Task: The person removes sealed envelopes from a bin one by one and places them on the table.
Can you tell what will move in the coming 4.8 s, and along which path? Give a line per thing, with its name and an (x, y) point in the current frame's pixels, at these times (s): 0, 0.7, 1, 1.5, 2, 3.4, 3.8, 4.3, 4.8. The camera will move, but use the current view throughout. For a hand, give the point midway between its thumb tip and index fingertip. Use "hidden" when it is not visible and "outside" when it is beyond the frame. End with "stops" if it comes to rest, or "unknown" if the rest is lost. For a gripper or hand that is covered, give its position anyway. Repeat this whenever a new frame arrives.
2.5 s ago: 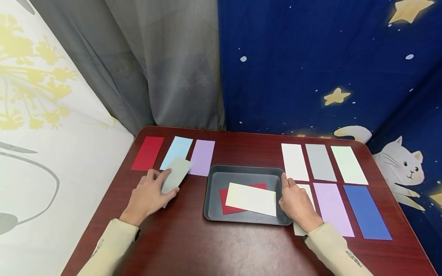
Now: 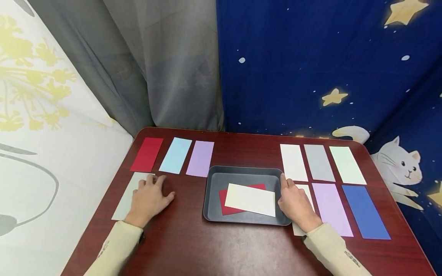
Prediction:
cream envelope: (250, 199) (250, 199) (250, 199) (250, 199) (250, 200) (244, 187) (237, 184) (227, 184) (208, 187)
left hand: (163, 186) (205, 177) (221, 178) (241, 195) (240, 201) (231, 191) (225, 189) (216, 190) (199, 194)

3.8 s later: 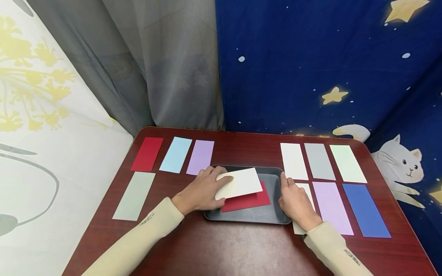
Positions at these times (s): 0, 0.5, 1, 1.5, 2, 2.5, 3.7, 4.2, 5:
cream envelope: (238, 183) (227, 183) (208, 186) (189, 191) (173, 196) (164, 198) stops
left hand: (225, 189) (216, 190) (199, 194) (182, 195) (169, 199) (161, 200) (184, 188) (209, 178) (239, 199)

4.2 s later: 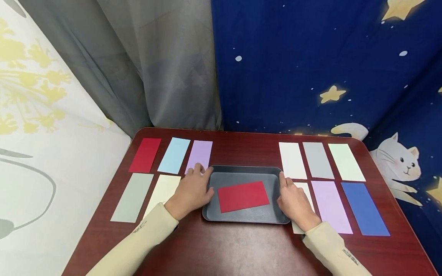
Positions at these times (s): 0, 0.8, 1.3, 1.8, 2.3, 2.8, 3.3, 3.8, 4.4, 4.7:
red envelope: (243, 197) (243, 197) (244, 196) (244, 197) (245, 194) (242, 188) (230, 186) (216, 186) (200, 191) (191, 193)
left hand: (207, 179) (237, 200) (236, 202) (235, 202) (236, 200) (232, 194) (219, 191) (206, 193) (192, 197) (185, 199)

